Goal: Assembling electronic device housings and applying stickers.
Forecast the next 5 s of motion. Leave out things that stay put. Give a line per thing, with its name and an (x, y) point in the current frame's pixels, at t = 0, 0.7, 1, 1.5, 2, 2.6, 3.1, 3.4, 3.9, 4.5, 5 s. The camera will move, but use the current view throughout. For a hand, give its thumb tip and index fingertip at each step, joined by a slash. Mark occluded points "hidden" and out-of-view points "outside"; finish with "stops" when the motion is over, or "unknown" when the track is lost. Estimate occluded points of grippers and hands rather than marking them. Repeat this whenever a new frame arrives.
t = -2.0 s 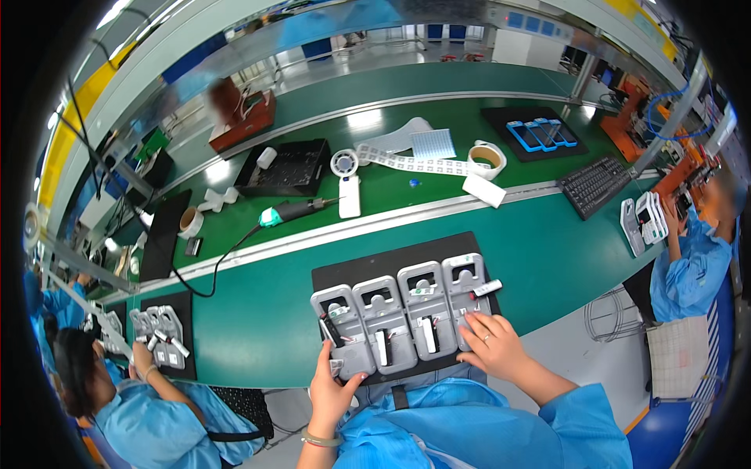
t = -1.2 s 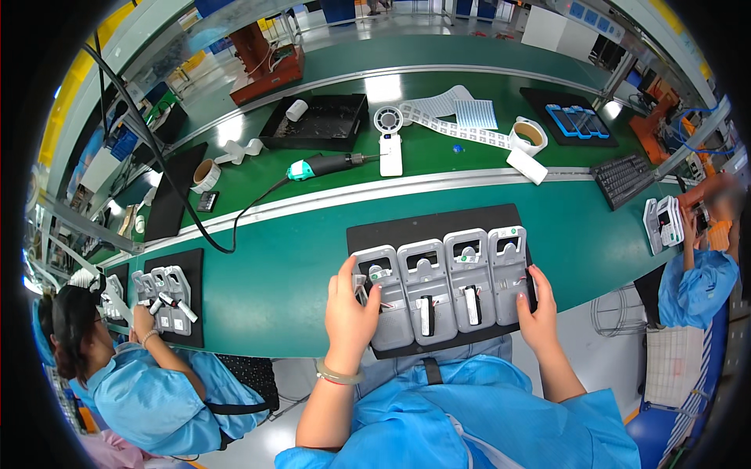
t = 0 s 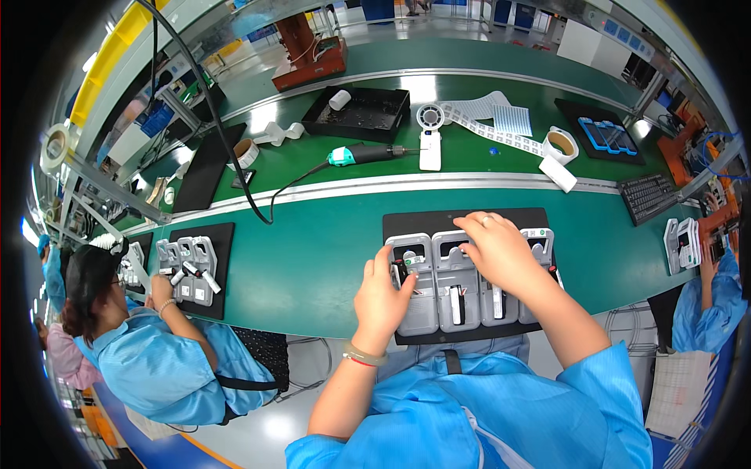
strip of clear stickers: hidden hidden hidden (388, 370) (406, 363) (393, 361) (403, 355) hidden hidden hidden hidden
left hand: (412, 275)/(389, 248) (433, 346)/(439, 329) (428, 335)/(430, 312) (377, 357)/(382, 326) (402, 354)/(391, 336) (398, 339)/(396, 332) (406, 344)/(405, 339) (422, 347)/(423, 340) (426, 333)/(424, 331) stops
right hand: (468, 246)/(461, 224) (461, 338)/(458, 319) (497, 317)/(495, 300) (552, 299)/(560, 272) (409, 350)/(407, 332) (415, 329)/(405, 314) (422, 263)/(412, 240) (420, 261)/(395, 211) (414, 270)/(415, 272) stops

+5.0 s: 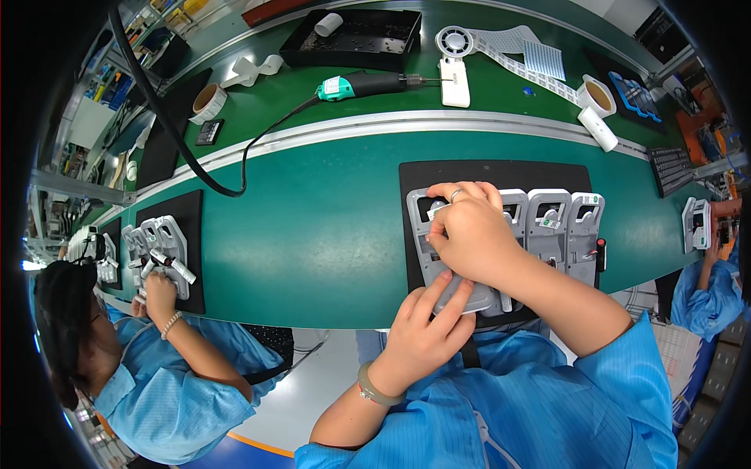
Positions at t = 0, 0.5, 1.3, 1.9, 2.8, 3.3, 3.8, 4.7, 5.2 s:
grey and white device housing with battery: (513, 226) (513, 226) (513, 226) (496, 249) (490, 247) (490, 247) (485, 246) (483, 250) (497, 241)
left hand: (461, 316)/(461, 317) (454, 322)/(459, 321) (490, 322)/(481, 329) (508, 335)/(503, 331) (508, 306)/(505, 310) (509, 309)/(504, 313) unknown
right hand: (437, 234)/(442, 236) (469, 241)/(477, 220) (519, 324)/(519, 309) (497, 222)/(481, 167) (489, 235)/(493, 235) (489, 235)/(491, 235) (490, 234)/(491, 234) (483, 232)/(488, 232) (528, 222)/(525, 211)

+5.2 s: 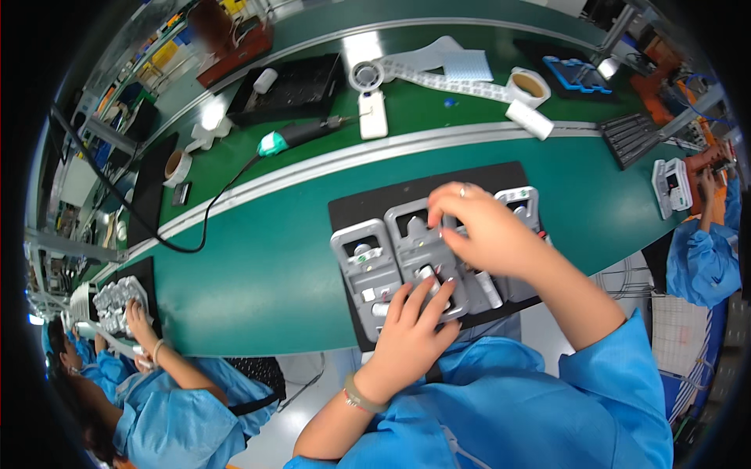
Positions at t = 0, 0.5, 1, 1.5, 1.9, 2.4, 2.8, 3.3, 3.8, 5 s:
grey and white device housing with battery: (481, 279) (481, 279) (481, 279) (481, 279) (480, 245) (477, 249) (475, 251) (473, 253) (476, 243) (477, 239)
strip of clear stickers: hidden (469, 354) (480, 348) hidden hidden hidden hidden hidden hidden (525, 309)
left hand: (447, 332)/(445, 329) (460, 327)/(452, 333) (466, 319)/(466, 319) (494, 337)/(491, 333) (484, 309)/(480, 310) (487, 308)/(484, 307) (489, 308)/(484, 305) (487, 308)/(483, 308) (493, 312)/(492, 309) (515, 314)/(517, 307)
right hand: (448, 235)/(440, 225) (475, 327)/(470, 312) (492, 316)/(496, 303) (477, 233)/(458, 189) (461, 229)/(444, 198) (459, 243)/(463, 240) (459, 243)/(462, 242) (459, 239)/(462, 237) (495, 225)/(489, 208) (533, 244)/(533, 207)

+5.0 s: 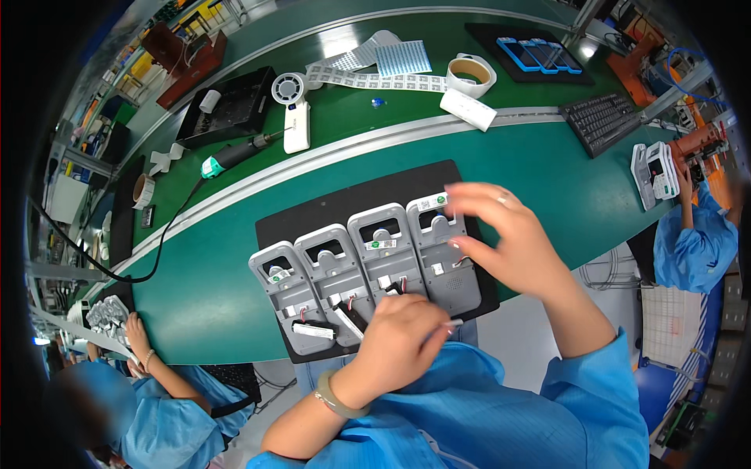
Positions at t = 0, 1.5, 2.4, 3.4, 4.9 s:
grey and white device housing with battery: (291, 297) (291, 297) (291, 297) (270, 335) (292, 423)
grey and white device housing with battery: (445, 254) (441, 251) (456, 253) (322, 310) (322, 310)
strip of clear stickers: (452, 326) hidden (272, 371) hidden hidden
left hand: (441, 332)/(441, 324) (455, 314)/(456, 311) (244, 362)/(240, 356) (324, 361)/(255, 304) (300, 462)/(335, 371)
right hand: (456, 255)/(450, 214) (431, 241)/(436, 241) (473, 271)/(485, 224) (251, 323)/(266, 298) (301, 423)/(275, 409)

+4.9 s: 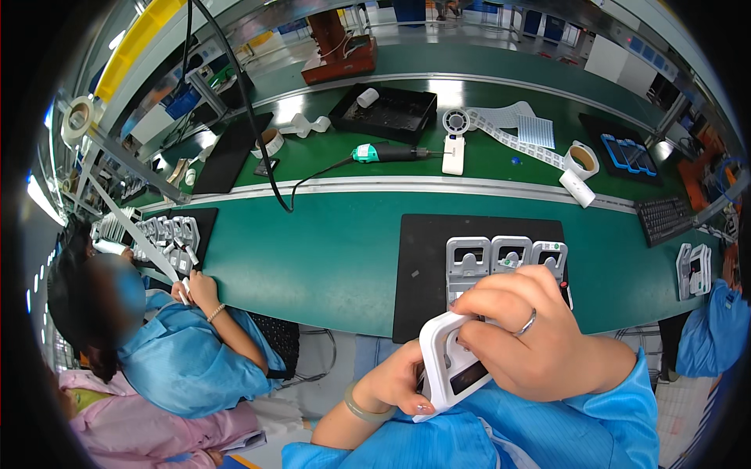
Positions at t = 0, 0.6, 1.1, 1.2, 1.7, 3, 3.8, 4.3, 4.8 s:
grey and white device housing with battery: (452, 363) (453, 366) (456, 370) (457, 376) (460, 381) (427, 316) (420, 281) stops
grey and white device housing with battery: (467, 272) (467, 272) (467, 272) (467, 272) (467, 272) (467, 272) (467, 272) (490, 269) (462, 336)
left hand: (428, 409)/(470, 340) (430, 411)/(474, 345) (436, 412)/(473, 356) (434, 419)/(475, 363) (425, 429)/(485, 349) (429, 360)/(419, 295) (387, 303)/(388, 272) (455, 330)/(437, 288) (439, 416)/(472, 337)
right hand: (480, 354)/(476, 332) (482, 351)/(475, 338) (485, 353)/(476, 345) (486, 356)/(479, 351) (494, 374)/(490, 356) (509, 247)/(510, 240) (526, 159)/(533, 158) (478, 280)/(479, 261) (491, 337)/(482, 319)

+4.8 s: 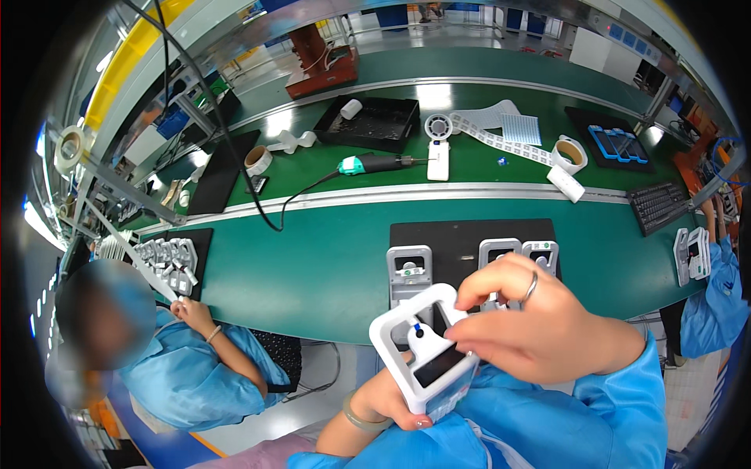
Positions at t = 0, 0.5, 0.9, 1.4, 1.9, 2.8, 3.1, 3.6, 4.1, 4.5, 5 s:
grey and white device housing with battery: (427, 352) (431, 384) (432, 390) (430, 391) (448, 323) (455, 277) stops
grey and white device housing with battery: (499, 257) (499, 257) (499, 257) (499, 257) (499, 257) (499, 283) (516, 279) (456, 360) (454, 389) (453, 394) (444, 382)
left hand: (430, 423)/(460, 344) (428, 445)/(466, 386) (424, 448)/(471, 378) (397, 459)/(480, 375) (456, 391)/(457, 340) (477, 302)/(425, 271) (497, 328)/(454, 270) (446, 433)/(480, 345) (431, 451)/(484, 368) (418, 455)/(490, 374) (430, 430)/(488, 382)
right hand: (470, 346)/(459, 330) (455, 370)/(447, 356) (455, 376)/(451, 368) (470, 359)/(467, 351) (505, 199)/(504, 196) (500, 258)/(500, 244) (526, 279)/(524, 261) (503, 355)/(497, 336) (477, 382)/(474, 364) (481, 384)/(469, 365) (497, 354)/(494, 355)

